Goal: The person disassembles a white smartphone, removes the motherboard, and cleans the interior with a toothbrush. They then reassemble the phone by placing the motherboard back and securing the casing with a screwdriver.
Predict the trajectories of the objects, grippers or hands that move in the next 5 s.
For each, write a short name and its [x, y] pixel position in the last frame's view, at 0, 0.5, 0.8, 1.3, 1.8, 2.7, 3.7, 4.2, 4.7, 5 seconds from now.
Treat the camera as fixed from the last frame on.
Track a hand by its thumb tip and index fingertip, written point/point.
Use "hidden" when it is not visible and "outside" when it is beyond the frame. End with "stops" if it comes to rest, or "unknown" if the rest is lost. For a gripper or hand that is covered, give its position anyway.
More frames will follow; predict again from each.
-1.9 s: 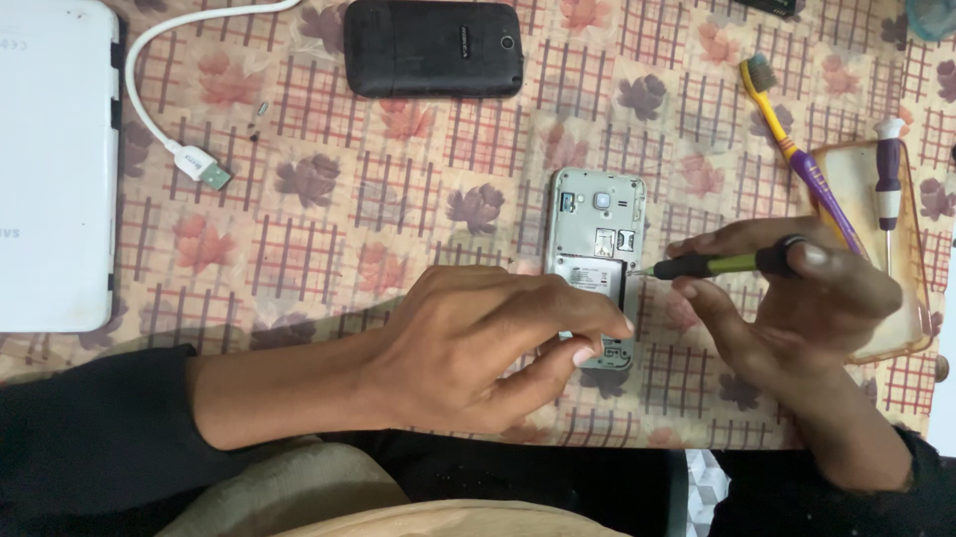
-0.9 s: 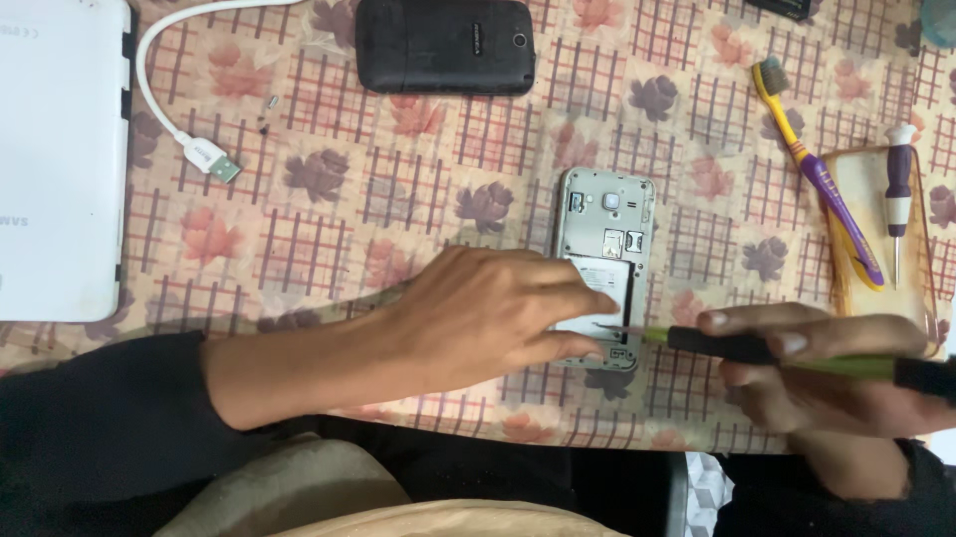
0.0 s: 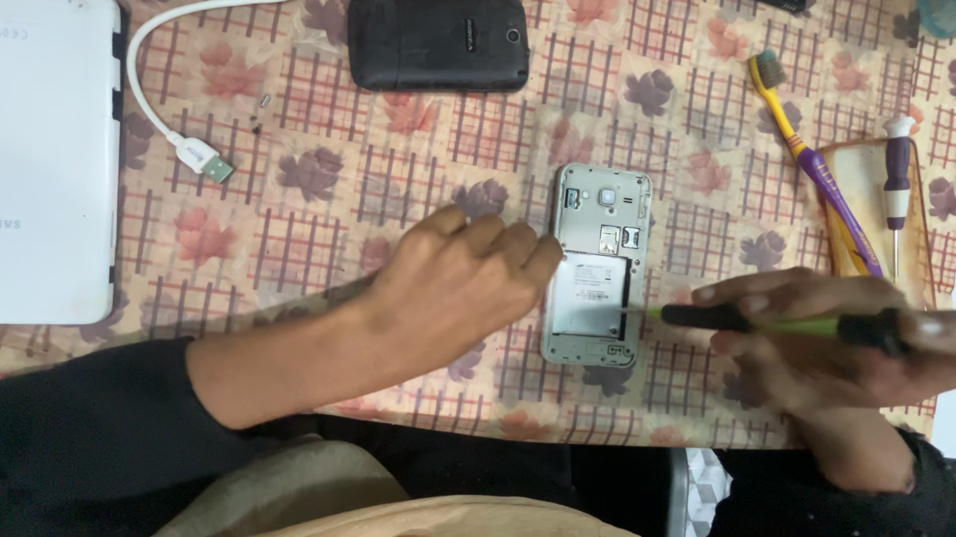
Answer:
black and green screwdriver: [762, 322] [812, 291] [810, 284] [807, 271] [787, 266] [766, 247] [720, 197] [759, 275] [739, 348] [733, 353]
white smartphone with back cover off: [597, 265] [597, 265] [599, 265] [597, 281] [595, 318] [596, 319] [596, 308] [598, 258] stops
left hand: [478, 245]/[513, 241] [533, 321]/[537, 308] [537, 333]/[540, 325] [557, 359]/[547, 335] [550, 405]/[548, 372] [542, 403]/[510, 366] [563, 406]/[533, 359] [549, 334]/[550, 315] stops
right hand: [733, 347]/[863, 303] [775, 294]/[818, 278] [773, 275]/[922, 284] [765, 266]/outside [738, 266]/[898, 271] [750, 238]/[855, 249] [717, 219]/[723, 195] [767, 275]/[789, 255] [752, 370]/[811, 306] [775, 380]/[821, 360]

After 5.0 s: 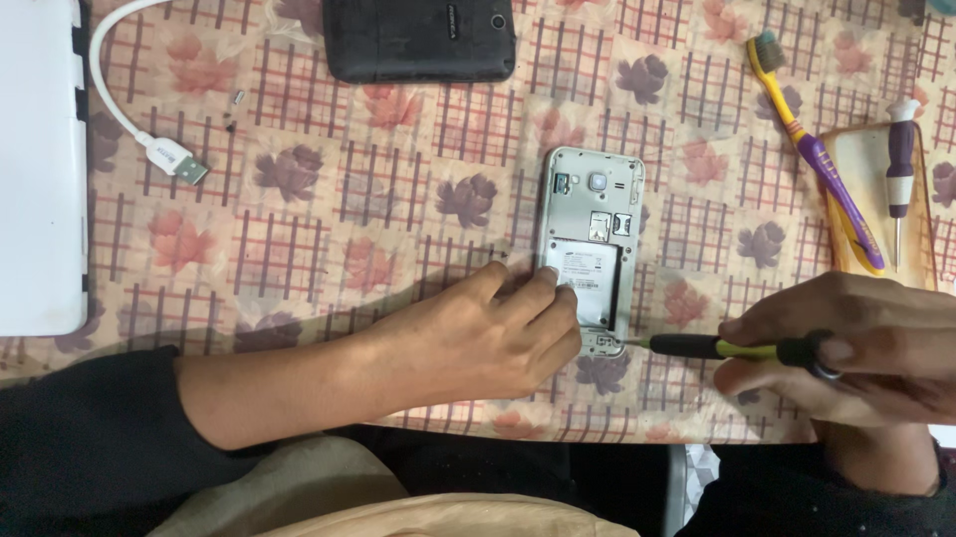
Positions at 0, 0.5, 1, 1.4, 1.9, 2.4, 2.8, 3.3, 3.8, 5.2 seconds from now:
black and green screwdriver: [729, 349] [728, 357] [722, 369] [701, 366] [704, 370] [699, 372] [708, 377] [696, 375] [701, 361] [786, 300]
left hand: [541, 332]/[540, 315] [540, 332]/[544, 311] [539, 333]/[545, 312] [538, 335]/[541, 317] [532, 337]/[547, 317] [543, 348]/[581, 333] [543, 364]/[579, 333] [540, 355]/[576, 334] [543, 363]/[580, 333] [467, 241]/[479, 238]
right hand: [772, 376]/[818, 356] [722, 383]/[764, 358] [769, 418]/[771, 385] [701, 389]/[739, 363] [724, 410]/[770, 385] [741, 400]/[793, 381] [719, 404]/[780, 382] [735, 412]/[764, 385] [690, 411]/[732, 379] [773, 330]/[790, 285]

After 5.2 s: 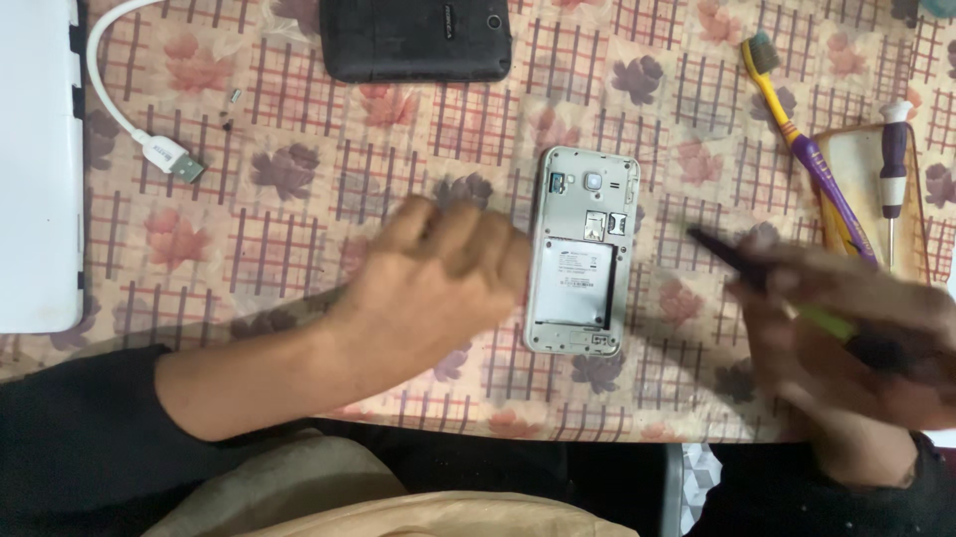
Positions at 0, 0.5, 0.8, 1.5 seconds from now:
black and green screwdriver: [784, 294] [710, 178] [707, 171] [707, 171]
left hand: [464, 236]/[476, 234] [490, 278]/[508, 234] [536, 348]/[542, 270] [538, 311]/[552, 292]
right hand: [771, 324]/[788, 279] [663, 242]/[716, 225] [623, 292]/[640, 270] [611, 337]/[593, 320]

